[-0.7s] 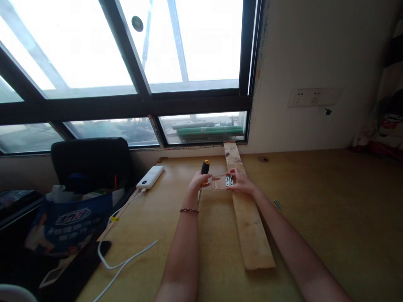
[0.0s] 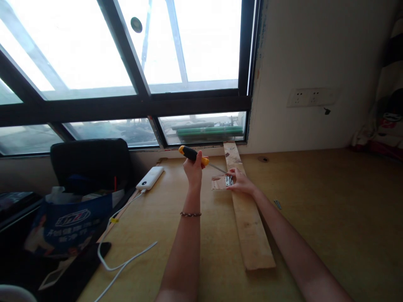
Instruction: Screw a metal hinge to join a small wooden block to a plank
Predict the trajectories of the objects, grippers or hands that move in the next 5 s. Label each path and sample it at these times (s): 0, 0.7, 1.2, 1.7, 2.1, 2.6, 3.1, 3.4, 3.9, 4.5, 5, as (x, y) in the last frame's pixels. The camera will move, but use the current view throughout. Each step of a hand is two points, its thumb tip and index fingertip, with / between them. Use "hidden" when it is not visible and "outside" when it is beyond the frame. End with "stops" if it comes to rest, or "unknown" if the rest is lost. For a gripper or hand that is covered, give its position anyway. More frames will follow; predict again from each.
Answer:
yellow and black screwdriver: (201, 160) (209, 161) (216, 160) stops
left hand: (200, 152)/(203, 157) (210, 155)/(210, 159) (224, 162)/(219, 159) (226, 160)/(220, 160) (226, 162)/(220, 162) (225, 162)/(219, 162) (224, 161)/(218, 161) (224, 162)/(219, 161) (221, 163)/(212, 155) stops
right hand: (227, 189)/(227, 174) (227, 189)/(227, 175) (227, 190)/(228, 175) (228, 190)/(229, 174) (227, 190)/(229, 174) (227, 190)/(228, 175) (227, 190)/(229, 174) (228, 190)/(230, 174) (227, 190)/(229, 174) (228, 190)/(227, 170) (232, 186)/(234, 165)

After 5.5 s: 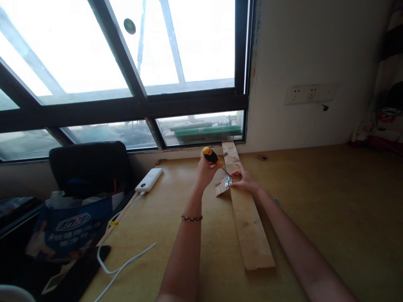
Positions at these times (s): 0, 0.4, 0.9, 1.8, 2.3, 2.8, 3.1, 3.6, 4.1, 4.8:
left hand: (222, 163)/(213, 156) (225, 163)/(212, 155) (223, 159)/(211, 155) (226, 162)/(215, 154) (225, 161)/(213, 153) (224, 161)/(214, 152) (228, 163)/(215, 154) (226, 163)/(217, 152) (228, 162)/(220, 157) (229, 164)/(225, 160)

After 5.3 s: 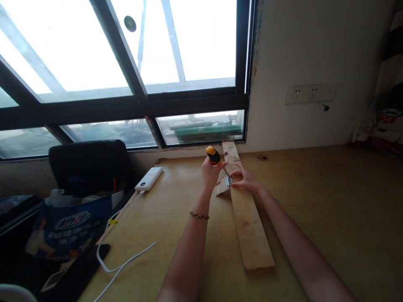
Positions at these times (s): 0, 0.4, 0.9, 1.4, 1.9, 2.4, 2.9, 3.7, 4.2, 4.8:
yellow and black screwdriver: (218, 161) (217, 159) (216, 163) (219, 156) (204, 201) (190, 214) (187, 213) stops
left hand: (227, 163)/(218, 160) (225, 163)/(219, 156) (225, 161)/(217, 158) (224, 159)/(217, 149) (202, 205)/(213, 201) (188, 220)/(198, 215) (179, 222)/(194, 214) (224, 213)/(225, 208) (227, 188)/(228, 186) (225, 185)/(224, 182)
right hand: (232, 185)/(234, 163) (232, 185)/(234, 163) (232, 185)/(233, 165) (232, 185)/(232, 166) (252, 197)/(249, 190) (280, 202)/(282, 207) (283, 202)/(282, 203) (278, 206)/(276, 205) (280, 204)/(276, 203) (279, 201)/(276, 197)

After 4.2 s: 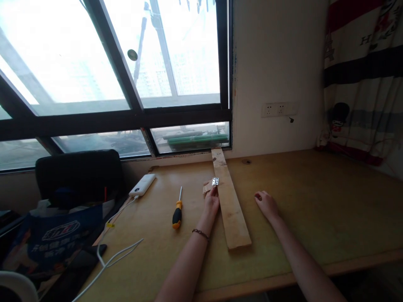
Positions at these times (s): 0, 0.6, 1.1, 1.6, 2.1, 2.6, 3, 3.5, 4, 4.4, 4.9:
small metal screw: hidden hidden (224, 179) (216, 183) stops
small metal screw: hidden hidden (254, 195) (254, 195) (254, 195) (254, 195) (254, 195) (254, 195) (254, 195) (255, 195) (228, 177)
right hand: (257, 197)/(255, 197) (256, 194)/(254, 192) (223, 177)/(225, 177) (216, 182)/(215, 182) (215, 183)/(213, 182) (215, 182)/(212, 181) (215, 183)/(213, 183) (215, 183)/(214, 184) (218, 182)/(218, 180) (256, 195)/(257, 195) (229, 179)/(230, 179)

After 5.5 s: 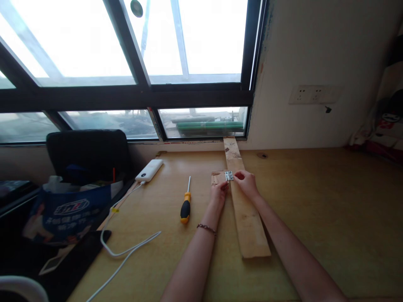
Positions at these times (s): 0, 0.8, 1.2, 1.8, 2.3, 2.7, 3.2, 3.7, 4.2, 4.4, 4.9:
yellow and black screwdriver: (187, 202) (187, 202) (187, 202) (187, 202) (190, 203) (179, 156) (208, 159) (210, 160) (212, 160) (215, 159) (217, 161)
left hand: (227, 182)/(224, 180) (227, 182)/(225, 180) (227, 182)/(224, 180) (215, 190)/(215, 186) (188, 208)/(198, 202) (182, 150)/(181, 153) (212, 152)/(209, 154) (214, 153)/(211, 155) (220, 155)/(215, 157) (223, 157)/(218, 157) (228, 163)/(220, 156)
right hand: (235, 176)/(234, 177) (231, 179)/(231, 176) (228, 186)/(228, 164) (226, 185)/(227, 169) stops

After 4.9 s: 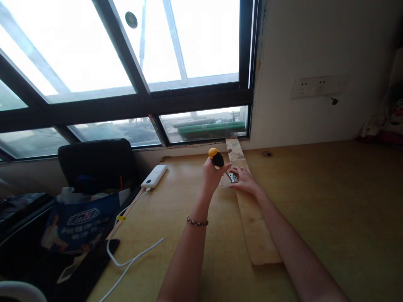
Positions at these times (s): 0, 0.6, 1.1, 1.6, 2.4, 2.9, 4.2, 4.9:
left hand: (230, 165)/(222, 159) (228, 166)/(218, 155) (230, 166)/(218, 153) (227, 165)/(216, 151) (229, 165)/(221, 155) (233, 167)/(221, 157) (225, 164)/(221, 157) (232, 165)/(223, 164)

